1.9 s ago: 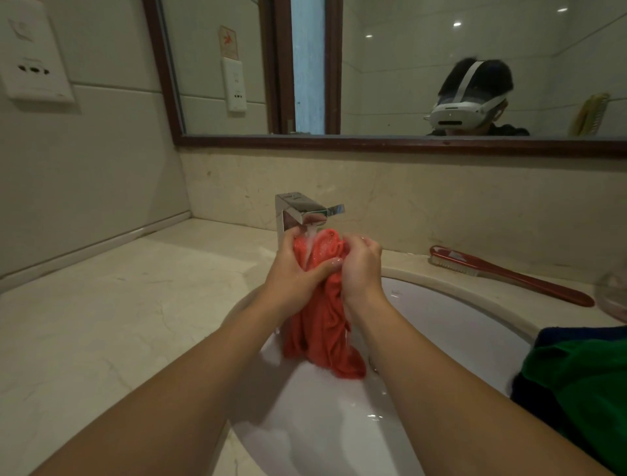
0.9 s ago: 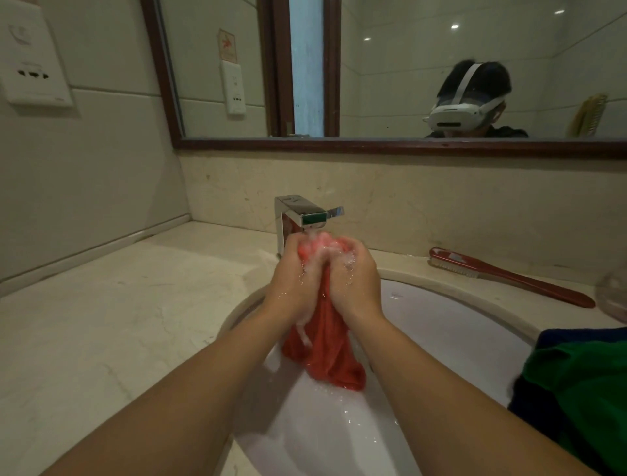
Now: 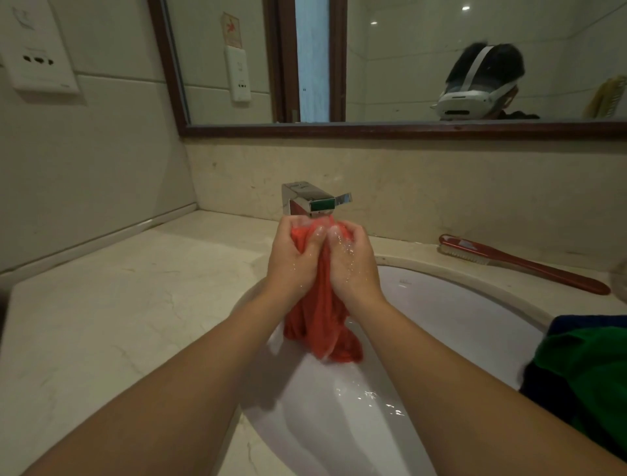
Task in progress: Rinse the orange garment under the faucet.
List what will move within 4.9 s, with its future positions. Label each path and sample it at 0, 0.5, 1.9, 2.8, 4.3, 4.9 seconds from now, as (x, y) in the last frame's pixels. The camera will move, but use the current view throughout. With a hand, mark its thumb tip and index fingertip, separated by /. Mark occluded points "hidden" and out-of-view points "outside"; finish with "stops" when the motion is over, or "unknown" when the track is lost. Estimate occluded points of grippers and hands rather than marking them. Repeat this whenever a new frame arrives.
orange garment: (321, 299) (325, 297) (322, 293) (310, 288) (319, 296) (319, 295)
left hand: (325, 228)/(314, 223) (325, 230)/(312, 221) (326, 230)/(295, 216) (304, 228)/(279, 213) (331, 237)/(311, 214) (313, 224)/(308, 222)
right hand: (335, 227)/(337, 222) (343, 226)/(339, 221) (329, 227)/(330, 221) (332, 227)/(329, 228) (331, 224)/(332, 226) (325, 231)/(325, 241)

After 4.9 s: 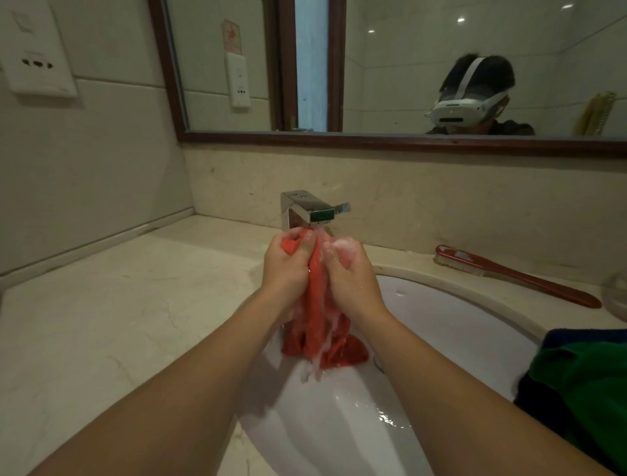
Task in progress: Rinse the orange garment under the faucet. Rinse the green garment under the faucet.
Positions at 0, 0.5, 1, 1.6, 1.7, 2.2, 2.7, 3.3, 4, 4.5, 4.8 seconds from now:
orange garment: (316, 304) (322, 312) (255, 234) (198, 265) (203, 273) (196, 264) stops
green garment: (588, 395) (588, 395) (588, 395) (588, 395) (588, 395) (588, 395) (588, 395) outside outside outside outside
left hand: (312, 233)/(307, 232) (319, 247)/(312, 241) (246, 158)/(239, 153) (180, 206)/(166, 207) (186, 217)/(172, 206) (252, 169)/(262, 164) (583, 224)/(559, 229) outside outside outside outside
right hand: (324, 241)/(324, 251) (325, 255)/(328, 248) (256, 187)/(264, 177) (222, 215)/(232, 216) (226, 221)/(236, 217) (252, 194)/(254, 197) outside outside outside outside outside

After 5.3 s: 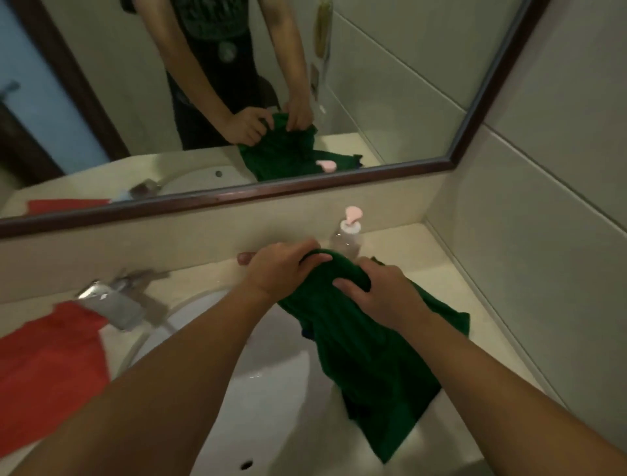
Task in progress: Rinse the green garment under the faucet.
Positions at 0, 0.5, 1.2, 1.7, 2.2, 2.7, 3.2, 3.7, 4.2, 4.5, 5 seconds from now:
green garment: (362, 348) (206, 337) (202, 373) (194, 361) (190, 360) (186, 355) (187, 357) (191, 347) (185, 351) (184, 349) (176, 358)
left hand: (321, 251)/(312, 251) (142, 309)/(140, 307) (149, 333)/(154, 326) (143, 332)/(149, 326) (139, 338)/(144, 329) (125, 324)/(132, 320) (148, 328)/(148, 315) (142, 330)/(151, 319) (132, 330)/(138, 318) (129, 334)/(131, 321) (123, 342)/(128, 338)
right hand: (331, 281)/(347, 278) (176, 334)/(197, 317) (168, 327)/(165, 327) (168, 329)/(167, 329) (161, 333)/(158, 327) (153, 334)/(150, 332) (152, 316)/(150, 312) (155, 313)/(152, 311) (151, 328)/(149, 308) (149, 333)/(154, 311) (149, 341)/(157, 326)

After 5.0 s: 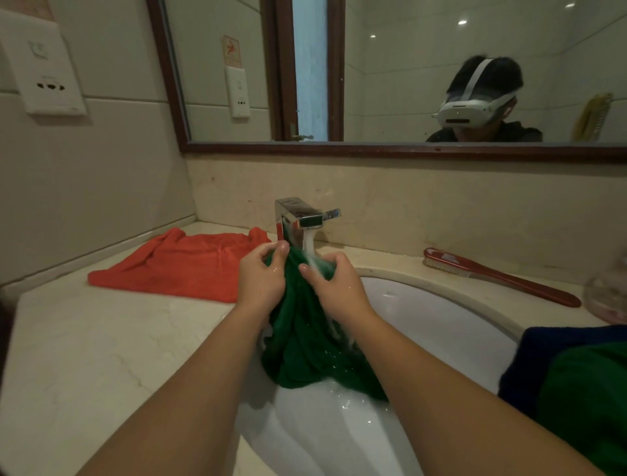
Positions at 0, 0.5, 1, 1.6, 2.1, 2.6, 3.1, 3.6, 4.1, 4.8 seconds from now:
green garment: (306, 334) (308, 335) (311, 326) (322, 329) (315, 330) (315, 332) stops
left hand: (286, 245)/(292, 245) (294, 254)/(293, 248) (297, 248)/(293, 237) (325, 258)/(313, 243) (301, 246)/(308, 242) (305, 249)/(306, 243) (310, 248)/(303, 246) (306, 245)/(304, 242) (311, 251)/(307, 249) (306, 247)/(311, 247)
right hand: (304, 262)/(317, 258) (304, 269)/(321, 262) (317, 265)/(329, 265) (322, 238)/(319, 240) (313, 261)/(323, 251) (319, 252)/(326, 239) (317, 254)/(315, 251) (317, 249)/(310, 257) (321, 249)/(314, 252) (317, 252)/(310, 264)

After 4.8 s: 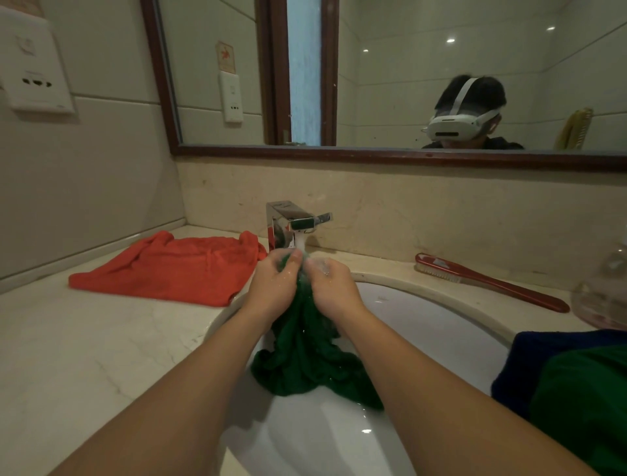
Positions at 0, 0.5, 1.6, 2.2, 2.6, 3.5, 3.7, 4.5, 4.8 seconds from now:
green garment: (304, 342) (300, 334) (302, 333) (295, 321) (309, 324) (298, 325) (301, 327) (305, 329) (297, 321)
left hand: (298, 250)/(303, 250) (280, 244)/(285, 239) (289, 250)/(293, 241) (263, 242)/(270, 240) (294, 248)/(280, 254) (282, 247)/(278, 246) (288, 247)/(286, 243) (288, 243)/(289, 244) (263, 238)/(265, 240)
right hand: (308, 255)/(301, 267) (299, 259)/(312, 243) (304, 256)/(317, 244) (302, 255)/(307, 258) (325, 243)/(313, 256) (300, 258)/(308, 249) (309, 256)/(304, 263) (306, 256)/(303, 250) (297, 253)/(303, 253)

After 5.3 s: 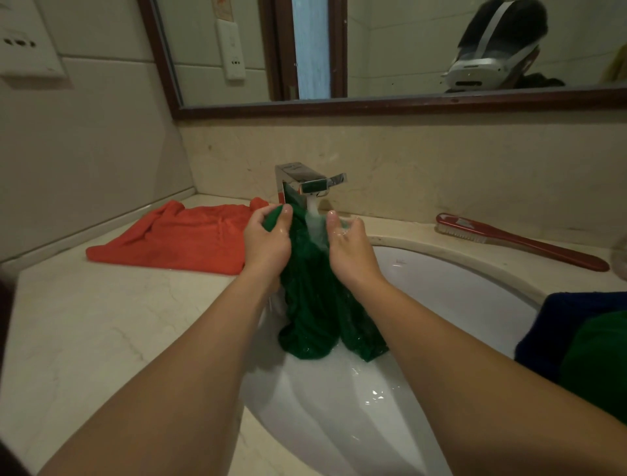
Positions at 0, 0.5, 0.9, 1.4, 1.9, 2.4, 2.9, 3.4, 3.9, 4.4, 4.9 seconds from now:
green garment: (315, 290) (320, 295) (317, 296) (312, 288) (321, 298) (331, 304) (325, 301) (328, 300) (328, 305) (333, 305) (320, 302)
left hand: (286, 206)/(284, 205) (306, 207)/(300, 206) (306, 213)/(304, 206) (291, 209)/(292, 195) (304, 211)/(303, 208) (318, 226)/(317, 226) (310, 215)/(312, 238) (325, 227)/(317, 231) (308, 215)/(309, 213) (328, 230)/(325, 226) (281, 204)/(292, 212)
right hand: (332, 209)/(336, 221) (318, 222)/(329, 217) (311, 224)/(322, 205) (308, 230)/(310, 229) (325, 220)/(326, 219) (337, 218)/(329, 220) (326, 214)/(314, 222) (342, 201)/(328, 221) (317, 209)/(320, 210) (330, 205)/(327, 211) (295, 230)/(311, 219)

